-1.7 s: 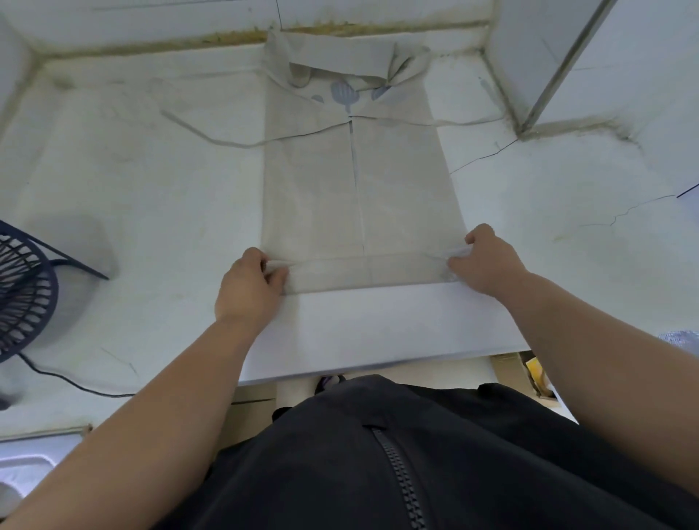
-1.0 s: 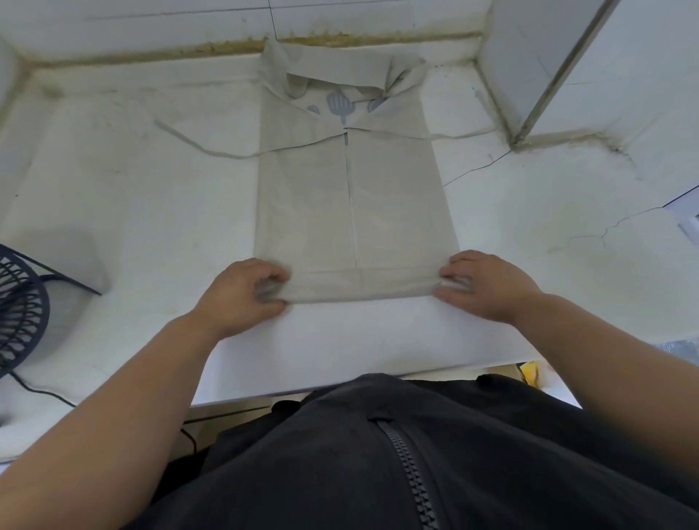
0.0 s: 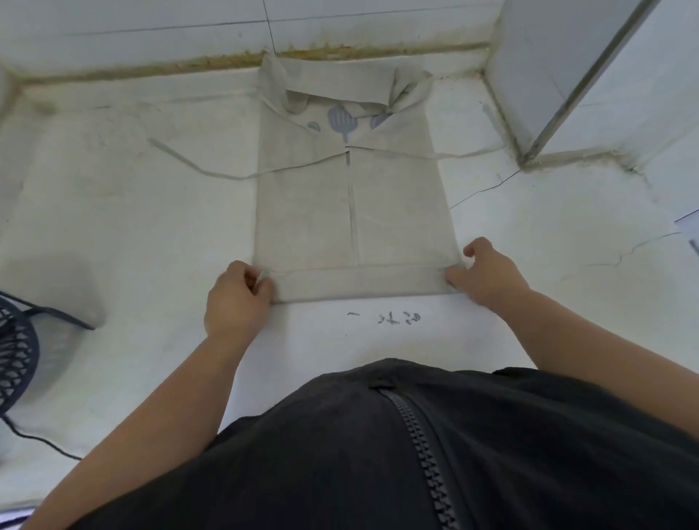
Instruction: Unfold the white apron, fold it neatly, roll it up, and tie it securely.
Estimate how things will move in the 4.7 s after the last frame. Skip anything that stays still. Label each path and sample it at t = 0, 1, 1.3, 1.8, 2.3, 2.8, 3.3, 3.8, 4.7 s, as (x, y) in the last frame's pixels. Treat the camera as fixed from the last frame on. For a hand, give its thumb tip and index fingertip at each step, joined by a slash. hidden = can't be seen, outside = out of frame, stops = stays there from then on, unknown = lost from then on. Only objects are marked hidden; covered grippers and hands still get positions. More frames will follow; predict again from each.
white cooking apron: (352, 188) (348, 174) (346, 173) (346, 171) (345, 169) (351, 179) (347, 184) (346, 189) (341, 199)
left hand: (264, 276)/(254, 276) (260, 254)/(251, 269) (262, 263)/(271, 248) (270, 244)/(271, 251) (266, 248)/(272, 242) (282, 258)/(282, 257) (266, 247)/(275, 240) (278, 243)/(278, 254) (281, 223)/(279, 226)
right hand: (453, 269)/(465, 254) (448, 244)/(455, 234) (444, 243)/(433, 232) (429, 230)/(438, 233) (426, 228)/(415, 213) (423, 243)/(438, 234) (434, 228)/(422, 216) (424, 226)/(442, 238) (406, 209)/(409, 218)

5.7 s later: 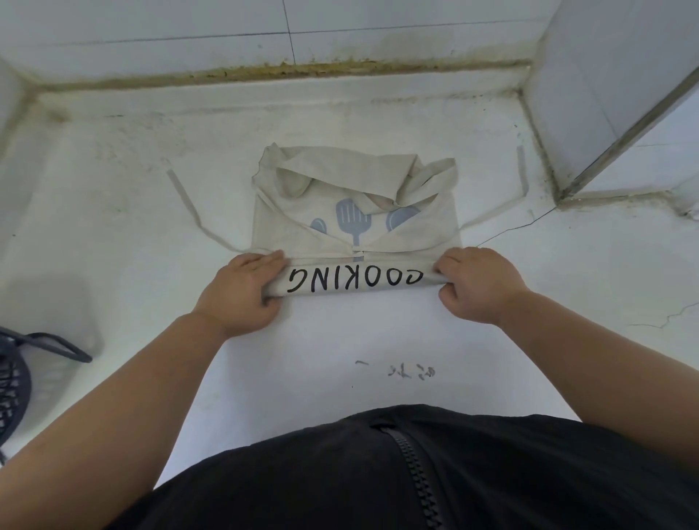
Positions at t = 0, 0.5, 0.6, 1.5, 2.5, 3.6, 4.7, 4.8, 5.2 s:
white cooking apron: (356, 226) (354, 211) (354, 211) (369, 282) (368, 287) (362, 263) (360, 271) (361, 270) (358, 251)
left hand: (277, 297)/(285, 257) (269, 237)/(258, 243) (266, 237)/(252, 245) (319, 315)/(321, 304) (292, 231)/(281, 230) (303, 196)/(308, 188) (356, 371)/(341, 330) (351, 365)/(341, 324) (324, 288)/(313, 297)
right hand: (449, 284)/(454, 285) (437, 230)/(458, 239) (438, 226)/(462, 236) (449, 296)/(461, 310) (418, 179)/(441, 208) (384, 79)/(414, 30) (402, 353)/(414, 330) (401, 333)/(408, 324) (424, 289)/(419, 280)

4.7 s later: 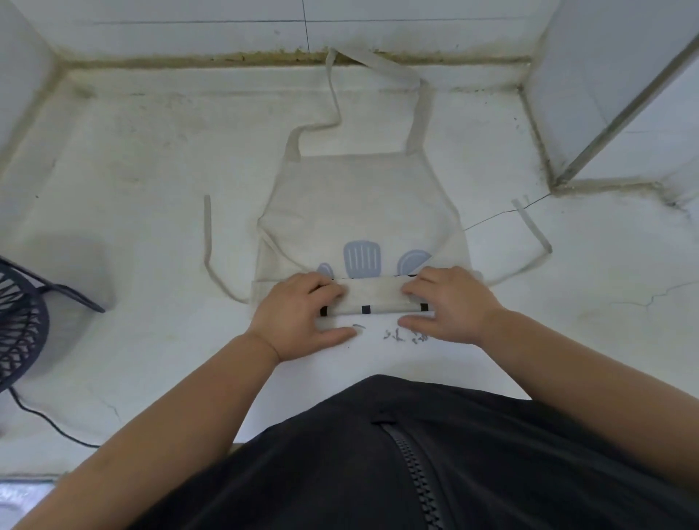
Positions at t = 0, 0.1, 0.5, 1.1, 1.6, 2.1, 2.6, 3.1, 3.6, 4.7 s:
white cooking apron: (362, 240) (362, 240) (360, 223) (359, 220) (369, 219) (370, 220) (372, 231) (374, 233) stops
left hand: (353, 331)/(340, 297) (349, 325)/(341, 292) (326, 256)/(316, 265) (346, 288)/(335, 246) (334, 225)/(324, 226) (353, 273)/(345, 225) (337, 218)/(328, 217) (348, 246)/(339, 213) (340, 215)/(314, 227) (324, 225)/(332, 196)
right hand: (398, 317)/(410, 301) (397, 300)/(405, 295) (421, 260)/(417, 254) (401, 268)/(406, 243) (413, 222)/(417, 220) (392, 251)/(403, 231) (423, 224)/(412, 214) (396, 254)/(422, 234) (418, 214)/(434, 206) (387, 230)/(392, 214)

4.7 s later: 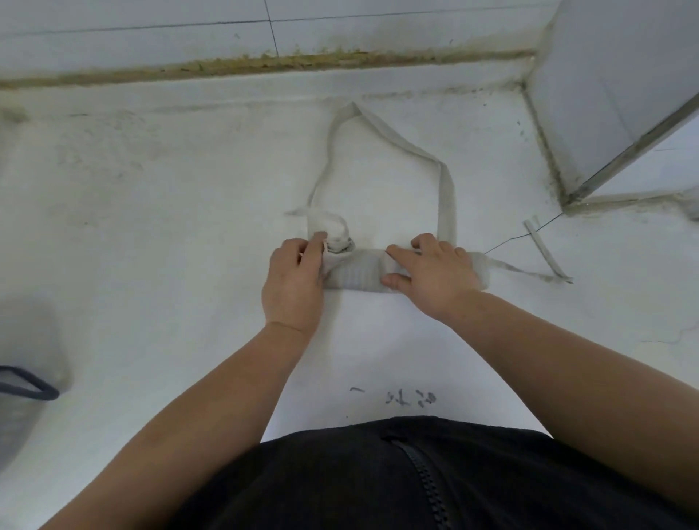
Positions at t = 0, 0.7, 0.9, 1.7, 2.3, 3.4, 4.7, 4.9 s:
white cooking apron: (374, 270) (381, 270) (395, 270) (390, 265) (374, 270) (363, 270) (367, 274) (367, 275)
left hand: (310, 268)/(318, 234) (362, 284)/(340, 256) (360, 274)/(351, 236) (368, 283)/(357, 239) (351, 278)/(350, 248) (359, 248)/(357, 266) (356, 254)/(366, 256) (368, 251)/(379, 251)
right hand: (383, 270)/(387, 247) (387, 269)/(392, 242) (432, 258)/(459, 224) (421, 251)/(455, 231) (411, 280)/(402, 250) (369, 257)/(363, 259) (363, 251)/(365, 269) (366, 256)/(375, 277)

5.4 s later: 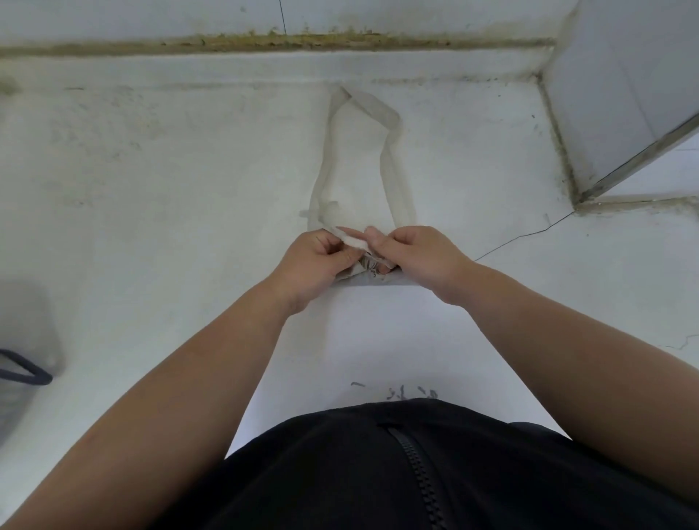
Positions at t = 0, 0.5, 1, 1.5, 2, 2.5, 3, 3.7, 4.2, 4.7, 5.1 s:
left hand: (362, 247)/(373, 244) (363, 241)/(367, 241) (364, 238)/(371, 239) (360, 241)/(367, 238) (337, 249)/(345, 258) (302, 251)/(307, 263) (300, 263)/(301, 266) (316, 246)/(302, 271) (353, 259)/(293, 247) (357, 250)/(345, 263) (349, 243)/(346, 284)
right hand: (361, 230)/(376, 261) (355, 256)/(379, 266) (378, 239)/(373, 245) (404, 233)/(409, 199) (399, 247)/(407, 260) (426, 262)/(413, 256) (421, 293)/(401, 254) (411, 229)/(420, 259) (376, 257)/(401, 277) (381, 232)/(395, 267) (376, 232)/(369, 216)

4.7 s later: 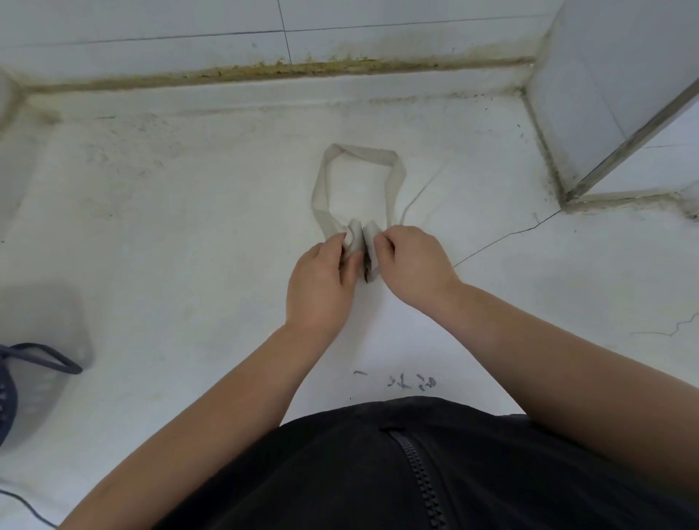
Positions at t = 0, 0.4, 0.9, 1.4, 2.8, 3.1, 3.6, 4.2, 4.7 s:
white cooking apron: (363, 250) (362, 253) (360, 256) (359, 257) (358, 246) (355, 241) (351, 237) (351, 243) (353, 247)
left hand: (356, 246)/(346, 259) (349, 240)/(346, 275) (335, 230)/(346, 226) (346, 241)/(363, 242) (333, 237)/(336, 245) (316, 232)/(323, 238) (314, 228)/(321, 238) (320, 214)/(327, 226) (322, 221)/(331, 236)
right hand: (378, 229)/(391, 260) (372, 229)/(366, 216) (375, 222)/(377, 214) (356, 235)/(366, 262) (377, 225)/(386, 221) (386, 223)/(384, 209) (377, 215)/(379, 212) (374, 211)/(372, 204) (363, 227)/(388, 247)

